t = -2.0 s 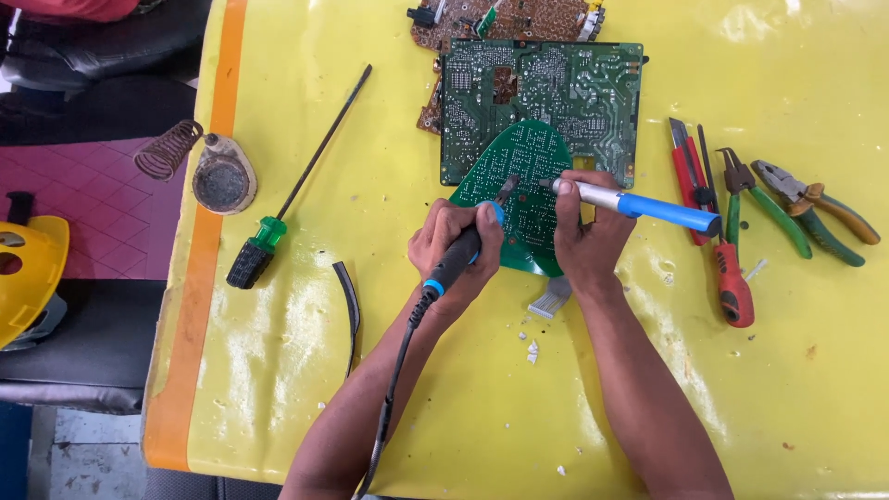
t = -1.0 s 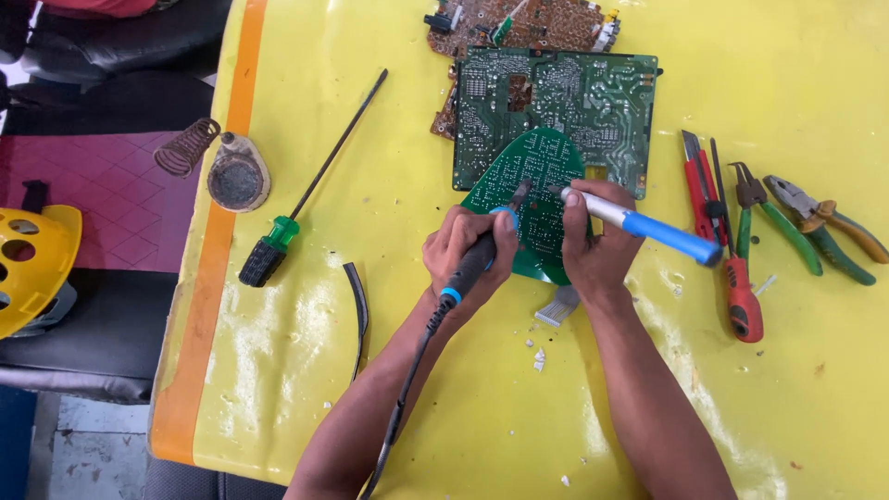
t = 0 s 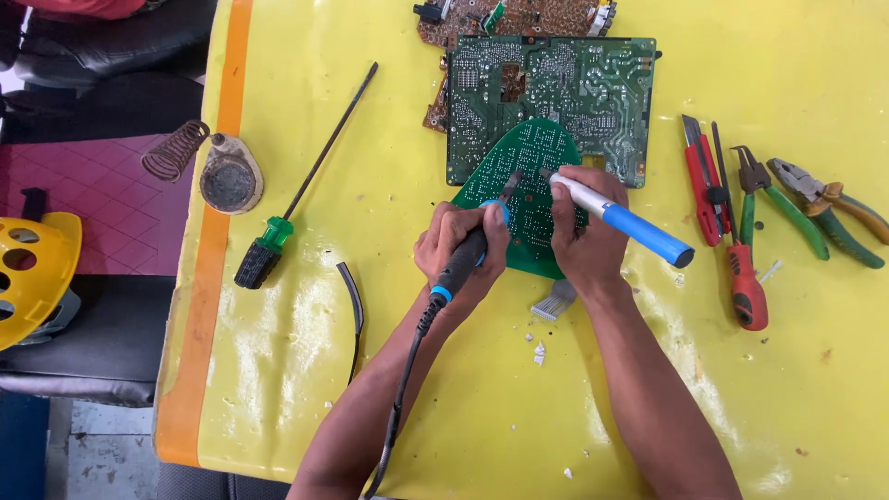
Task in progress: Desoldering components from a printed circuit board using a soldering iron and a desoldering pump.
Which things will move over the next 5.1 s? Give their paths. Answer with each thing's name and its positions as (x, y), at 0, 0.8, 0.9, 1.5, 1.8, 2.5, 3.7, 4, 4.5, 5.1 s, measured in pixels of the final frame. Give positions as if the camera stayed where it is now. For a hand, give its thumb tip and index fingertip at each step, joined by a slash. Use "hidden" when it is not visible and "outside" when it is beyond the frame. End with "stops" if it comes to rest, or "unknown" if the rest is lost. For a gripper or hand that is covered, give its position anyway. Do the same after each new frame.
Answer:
blue and silver desoldering pump: (614, 214) (617, 211) (616, 208) (608, 213) (616, 209) (604, 217) (620, 176) (627, 194) (621, 183) (604, 176)
left hand: (492, 206)/(486, 230) (490, 205)/(483, 230) (489, 204)/(483, 228) (480, 200)/(475, 228) (481, 204)/(477, 230) (488, 202)/(482, 224) (485, 197)/(477, 226) (480, 202)/(475, 228) (490, 202)/(486, 225) (477, 195)/(470, 227)
right hand: (556, 186)/(561, 176) (559, 181)/(563, 167) (556, 182)/(559, 168) (559, 180)/(561, 165) (565, 177)/(568, 159) (547, 185)/(551, 165) (554, 167)/(551, 164) (568, 169)/(563, 159) (560, 160)/(556, 149) (540, 165)/(542, 161)

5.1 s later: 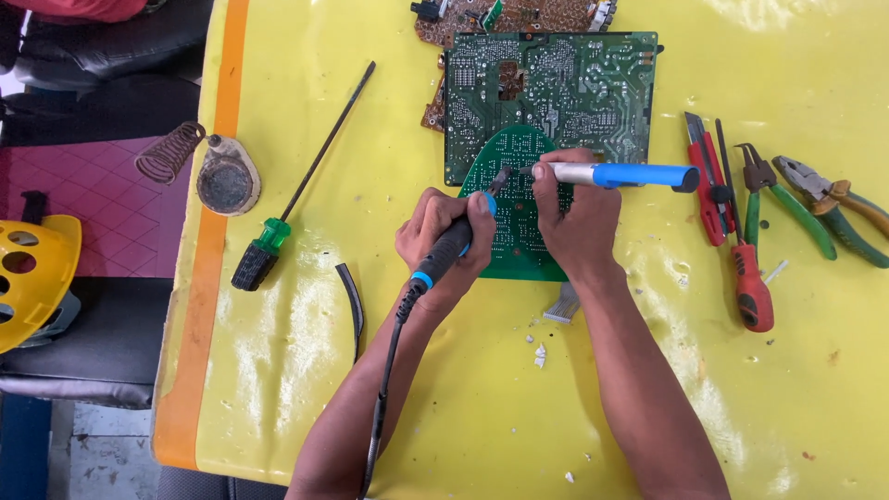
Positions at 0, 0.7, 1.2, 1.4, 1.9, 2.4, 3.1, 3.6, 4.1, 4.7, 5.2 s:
black and blue soldering iron: (460, 233) (457, 234) (474, 245) (480, 241) (483, 246) (481, 247) (492, 251) (501, 250) (504, 253) (501, 251) (498, 247)
blue and silver desoldering pump: (604, 175) (618, 177) (633, 184) (626, 182) (659, 182) (641, 186) (647, 186) (659, 188) (650, 179) (642, 188) (646, 193)
left hand: (474, 194)/(468, 227) (476, 195)/(468, 226) (492, 209)/(485, 237) (502, 206)/(493, 232) (502, 209)/(494, 238) (498, 211)/(492, 241) (511, 214)/(506, 241) (520, 215)/(515, 238) (525, 221)/(517, 243) (521, 218)/(513, 239) (515, 215)/(507, 237)
right hand: (539, 164)/(541, 160) (555, 166)/(552, 166) (569, 161)/(563, 160) (562, 162)/(562, 160) (588, 166)/(578, 165) (579, 171)/(574, 171) (585, 170)/(579, 170) (591, 172)/(585, 175) (586, 169)/(582, 173) (583, 165)/(578, 165) (581, 169)/(575, 167)

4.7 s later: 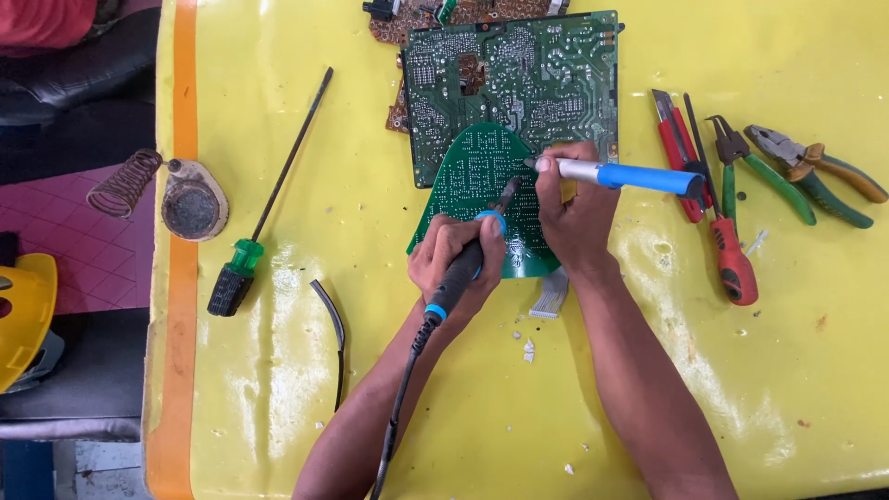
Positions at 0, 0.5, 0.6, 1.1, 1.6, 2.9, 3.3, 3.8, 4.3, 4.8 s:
black and blue soldering iron: (471, 254) (467, 251) (463, 252) (421, 241) (399, 243) (400, 289) (408, 288) stops
blue and silver desoldering pump: (610, 174) (615, 179) (610, 166) (603, 191) (582, 175) (557, 198) (548, 208) (556, 202) (549, 197) (544, 201)
left hand: (487, 219)/(482, 241) (481, 216)/(475, 239) (476, 216)/(473, 241) (428, 203)/(426, 236) (410, 200)/(408, 237) (422, 252)/(412, 266) (426, 249)/(417, 265) stops
right hand: (548, 157)/(545, 156) (547, 160)/(542, 158) (545, 156)/(544, 157) (542, 161)/(538, 155) (507, 173)/(502, 172) (486, 193)/(487, 189) stops

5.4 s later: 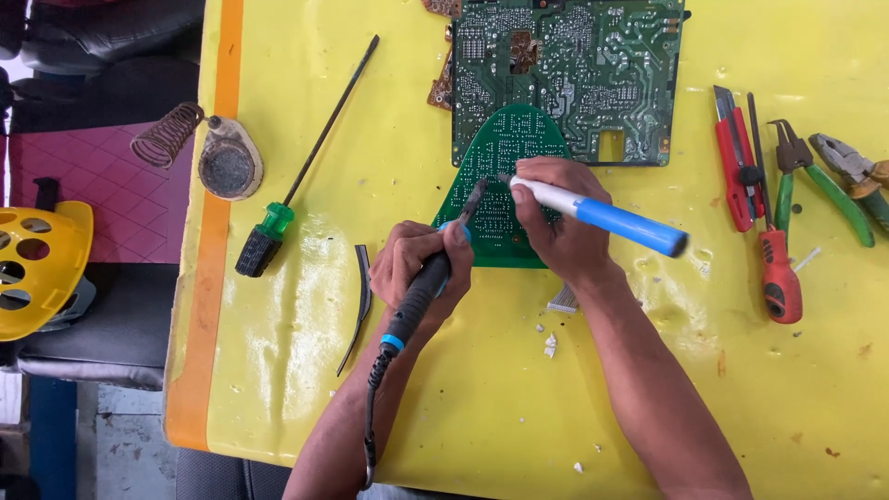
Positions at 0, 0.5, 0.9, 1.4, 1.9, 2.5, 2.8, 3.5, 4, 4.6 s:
black and blue soldering iron: (438, 267) (432, 265) (432, 268) (428, 268) (425, 268) (433, 269) (439, 270) (442, 264) (447, 264) (456, 259)
blue and silver desoldering pump: (586, 210) (582, 196) (575, 200) (586, 195) (588, 196) (596, 182) (592, 184) (625, 181) (612, 170) (637, 160)
left hand: (452, 226)/(445, 248) (446, 223)/(438, 247) (447, 228)/(440, 250) (442, 225)/(437, 250) (439, 225)/(433, 250) (449, 227)/(443, 252) (455, 230)/(448, 253) (459, 221)/(452, 245) (465, 223)/(457, 247) (471, 217)/(463, 240)
right hand: (516, 185)/(518, 178) (514, 180)/(516, 173) (506, 182)/(512, 175) (513, 181)/(517, 173) (518, 179)/(523, 176) (528, 171)/(530, 170) (531, 171)/(532, 170) (556, 166)/(547, 163) (551, 160)/(548, 162) (570, 151)/(566, 157)

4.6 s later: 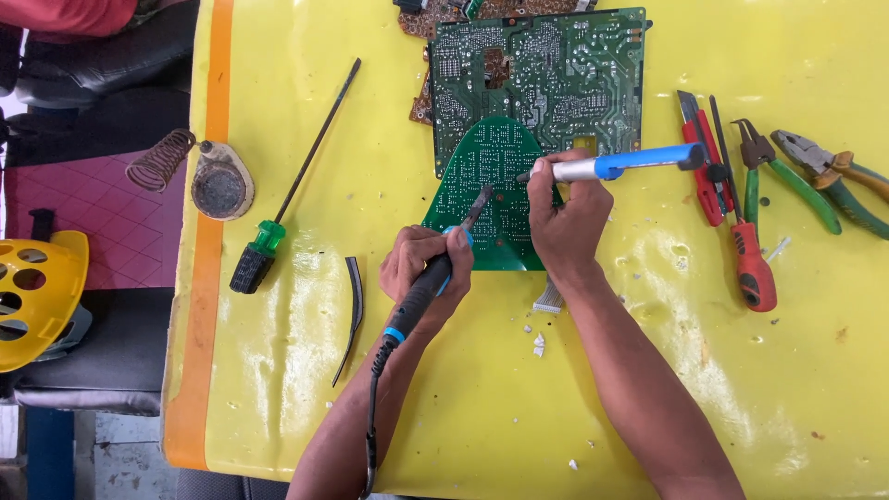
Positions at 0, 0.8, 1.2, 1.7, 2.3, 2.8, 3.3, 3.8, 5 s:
black and blue soldering iron: (440, 268) (445, 265) (439, 269) (431, 274) (429, 274) (403, 273) (402, 282) (360, 243) (395, 234)
blue and silver desoldering pump: (606, 167) (600, 189) (583, 178) (588, 188) (567, 184) (614, 214) (590, 211) (532, 229) (536, 224)
left hand: (452, 228)/(446, 250) (464, 227)/(453, 248) (455, 231)/(448, 249) (443, 235)/(437, 256) (443, 236)/(437, 259) (414, 235)/(412, 255) (417, 247)/(411, 265) (381, 229)/(368, 228) (413, 246)/(387, 243)
right hand: (543, 161)/(540, 167) (537, 163)/(535, 164) (527, 167)/(525, 169) (522, 174)/(521, 176) (506, 180)/(510, 181) (542, 185)/(533, 171) (527, 178)/(521, 165) (492, 189)/(491, 164) (496, 183)/(494, 159)

